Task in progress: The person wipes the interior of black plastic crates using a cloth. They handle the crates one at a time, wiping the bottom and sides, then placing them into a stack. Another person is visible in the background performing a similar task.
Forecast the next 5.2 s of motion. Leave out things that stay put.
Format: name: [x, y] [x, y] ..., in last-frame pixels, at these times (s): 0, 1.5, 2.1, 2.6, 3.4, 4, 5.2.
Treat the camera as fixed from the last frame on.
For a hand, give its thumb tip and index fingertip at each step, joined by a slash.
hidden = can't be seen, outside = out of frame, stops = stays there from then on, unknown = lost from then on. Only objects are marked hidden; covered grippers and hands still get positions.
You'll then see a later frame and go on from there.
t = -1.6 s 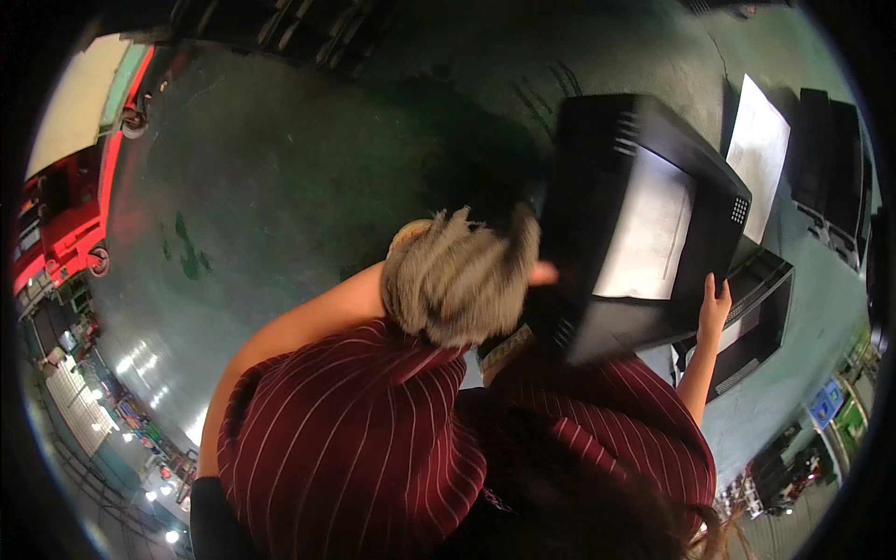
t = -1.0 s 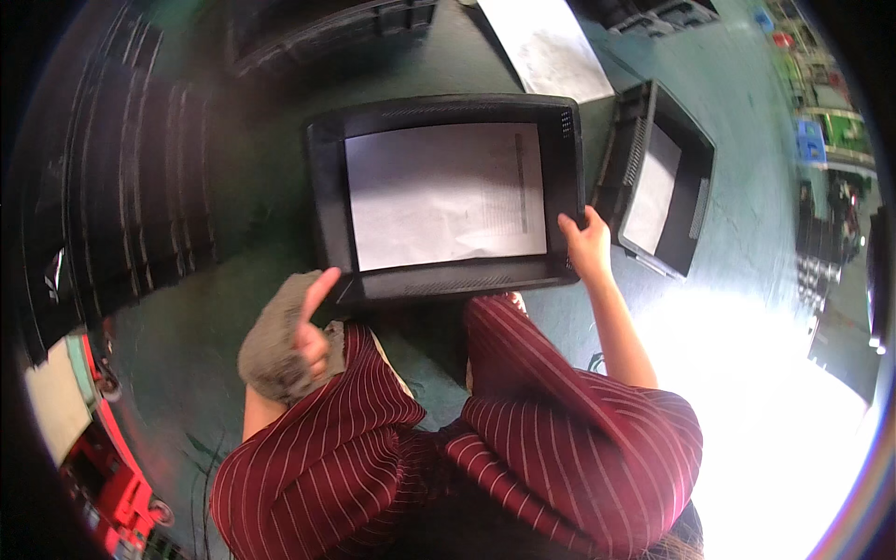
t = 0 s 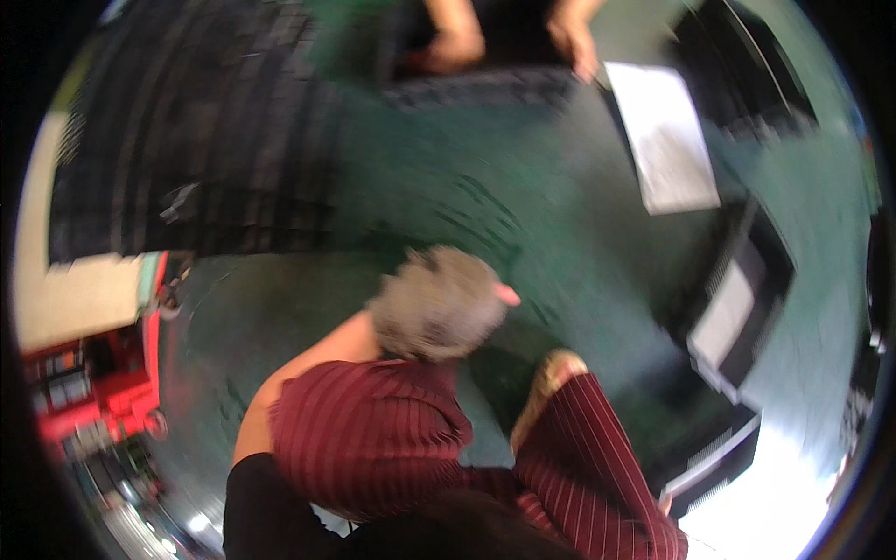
black plastic crate with paper liner: [707, 459] [713, 441] stops
black plastic crate: hidden [204, 221] [564, 327] [547, 274] stops
grey cloth rag: [437, 302] [647, 316] [662, 379] [597, 347] [410, 388] [417, 364] [428, 337]
white paper sheet: hidden hidden [537, 302] [546, 271] [556, 257] [691, 240] [798, 318]
right hand: [661, 473]/[668, 476] [690, 288]/[679, 274] [700, 362]/[688, 351] [614, 333]/[609, 305] [512, 288]/[480, 264] [754, 284]/[762, 268] [766, 397]/[760, 392]

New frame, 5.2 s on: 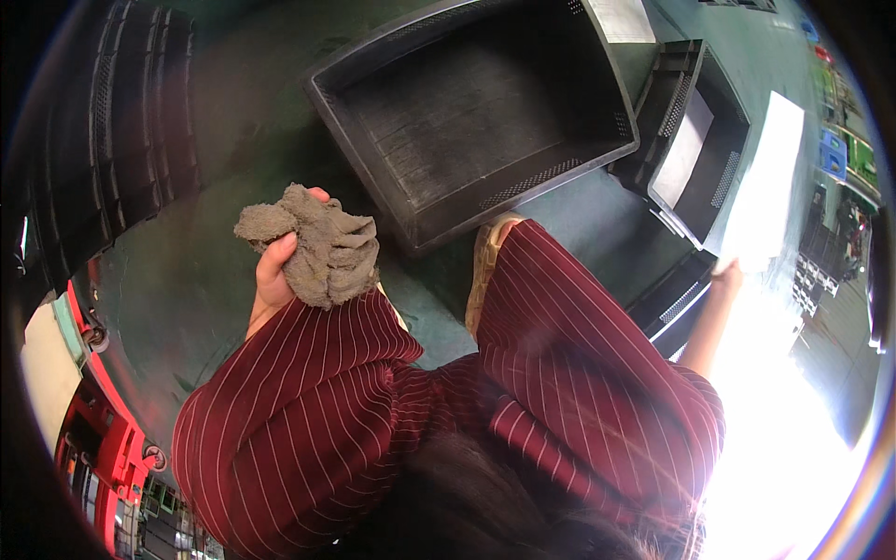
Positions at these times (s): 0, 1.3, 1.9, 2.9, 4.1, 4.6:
black plastic crate: [473, 119] [465, 102] [288, 115] [462, 111] [478, 102] [477, 109]
grey cloth rag: [316, 245] [589, 178] [686, 167] [474, 38] [419, 75] [389, 105]
white paper sheet: [763, 182] [687, 164] stops
left hand: [287, 239]/[321, 196] [349, 162]/[364, 161] [318, 284]/[280, 266] [394, 223]/[372, 201] [365, 135]/[342, 96] [363, 132]/[342, 96]
right hand: [735, 259]/[728, 251] [619, 186]/[600, 150] [692, 174]/[697, 161] [500, 26]/[502, 9] [420, 82]/[423, 74] [420, 124]/[415, 122]

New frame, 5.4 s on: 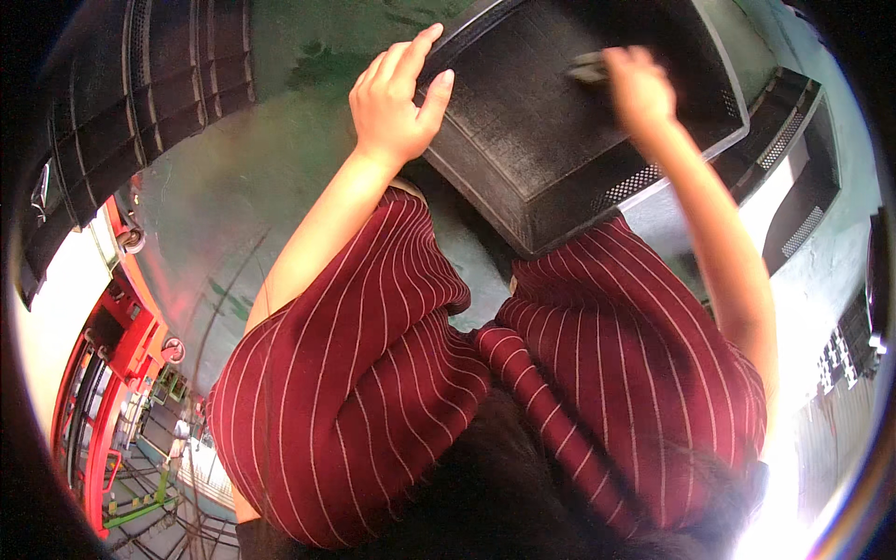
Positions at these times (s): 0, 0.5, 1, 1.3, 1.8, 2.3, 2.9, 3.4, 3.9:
black plastic crate: [577, 112] [570, 112] [559, 109] [564, 100] [570, 97] [586, 93] [591, 82] [585, 89] [585, 94]
grey cloth rag: [588, 67] [555, 157] [492, 152] [443, 88] [491, 141] [539, 47] [536, 31] [576, 24] [615, 69]
right hand: [617, 73]/[612, 62] [520, 185]/[519, 180] [505, 155]/[499, 144] [448, 90]/[452, 83] [508, 138]/[503, 130] [592, 11]/[617, 0] [540, 49]/[554, 14] [599, 27]/[601, 5] [658, 120]/[659, 116]

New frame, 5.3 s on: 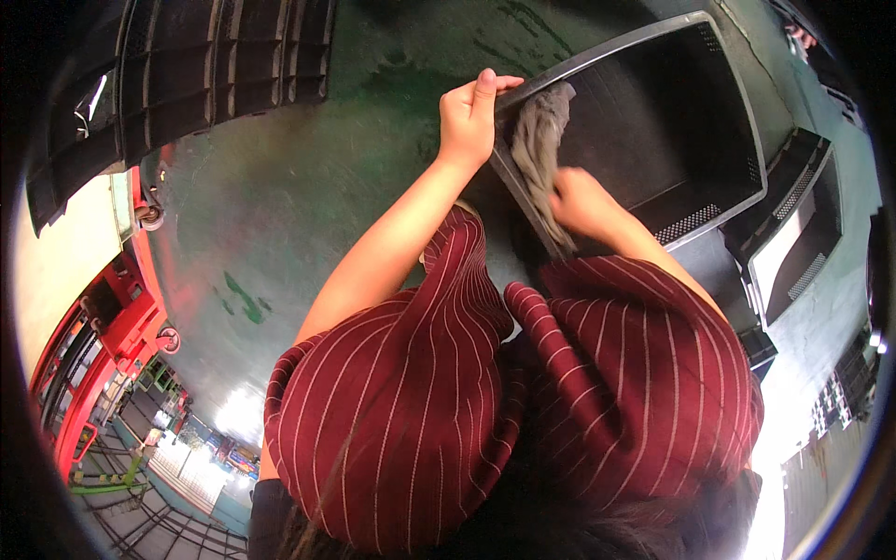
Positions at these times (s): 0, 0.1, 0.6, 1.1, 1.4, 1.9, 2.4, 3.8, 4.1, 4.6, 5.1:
black plastic crate: [630, 137] [628, 135] [625, 140] [621, 147] [628, 152] [635, 153] [635, 159] [645, 138] [661, 135] [641, 120] [501, 97]
grey cloth rag: [540, 151] [560, 181] [535, 130] [571, 229] [635, 230] [594, 236] hidden [697, 50] [672, 45] [812, 89] [726, 146]
left hand: [486, 70]/[517, 83] [489, 68]/[518, 82] [494, 73]/[516, 86] [502, 74]/[517, 84] [501, 77]/[512, 81] [502, 69]/[515, 79] [511, 68]/[523, 78] [518, 106]/[515, 84] [556, 113]/[537, 62] [495, 137]/[457, 118] [307, 48]/[307, 47]
right hand: [549, 197]/[555, 194] [576, 245]/[579, 239] [538, 144]/[555, 107] [582, 243]/[581, 234] [646, 240]/[649, 227] [620, 233]/[628, 218] [572, 233]/[576, 229] [668, 49]/[685, 42] [674, 40]/[672, 31] [792, 83]/[806, 76] [699, 151]/[704, 124]

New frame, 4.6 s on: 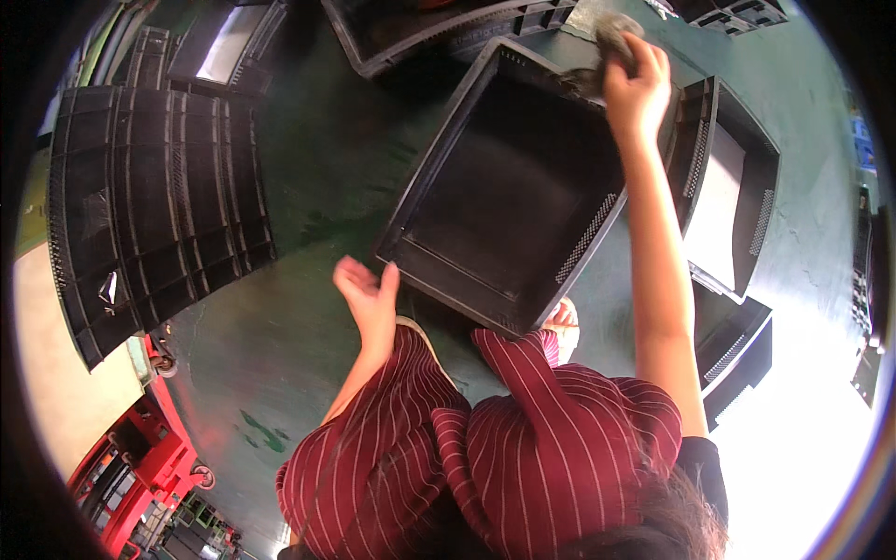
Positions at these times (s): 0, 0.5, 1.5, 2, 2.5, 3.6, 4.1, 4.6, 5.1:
black plastic crate: [507, 189] [355, 265] [369, 284] [379, 270] [377, 276] [345, 300] [378, 285] [147, 280] [373, 206]
grey cloth rag: [610, 49] [541, 178] [445, 168] [473, 167] [504, 167] [243, 104] [502, 140] [624, 257] [616, 246]
left hand: [389, 265]/[361, 258] [216, 282]/[221, 271] [342, 290]/[318, 259] [343, 280]/[327, 252] [298, 267]/[296, 304] [248, 249]/[234, 269] [312, 307]/[259, 305] [211, 403]/[180, 390] [338, 317]/[312, 293]
right hand: [615, 55]/[624, 34] [552, 191]/[544, 165] [464, 189]/[447, 176] [424, 287]/[417, 275] [508, 183]/[513, 160] [274, 71]/[257, 41] [507, 125]/[508, 123] [641, 260]/[641, 248] [634, 248]/[633, 233]

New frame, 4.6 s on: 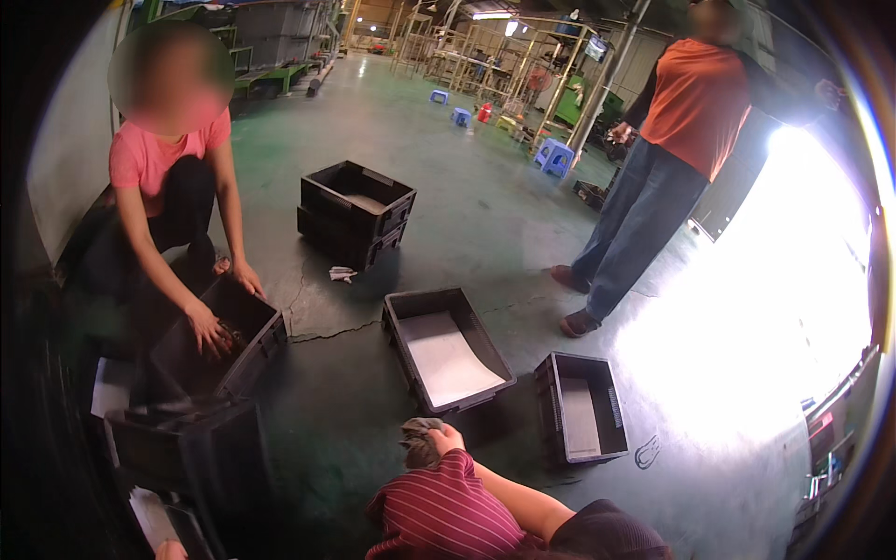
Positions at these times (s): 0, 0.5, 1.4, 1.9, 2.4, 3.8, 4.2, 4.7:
black plastic crate: [189, 476] [254, 474] [336, 421] stops
grey cloth rag: [420, 440] [395, 437] [315, 445] [292, 520] [292, 523] [280, 541] stops
white paper sheet: [448, 360] [448, 360] [448, 360] [448, 360] [442, 357] [367, 409] [347, 443] [340, 440]
left hand: [223, 555]/outside [274, 544]/[251, 528] [292, 496]/[264, 480] [264, 520]/[279, 501] [270, 524]/[279, 507] [261, 544]/[262, 530] unknown
right hand: [429, 431]/[425, 426] [402, 428]/[398, 423] [343, 475]/[322, 449] [448, 414]/[447, 388] [465, 401]/[460, 396] [341, 309]/[341, 305] [346, 366]/[351, 369] [352, 362]/[356, 346]

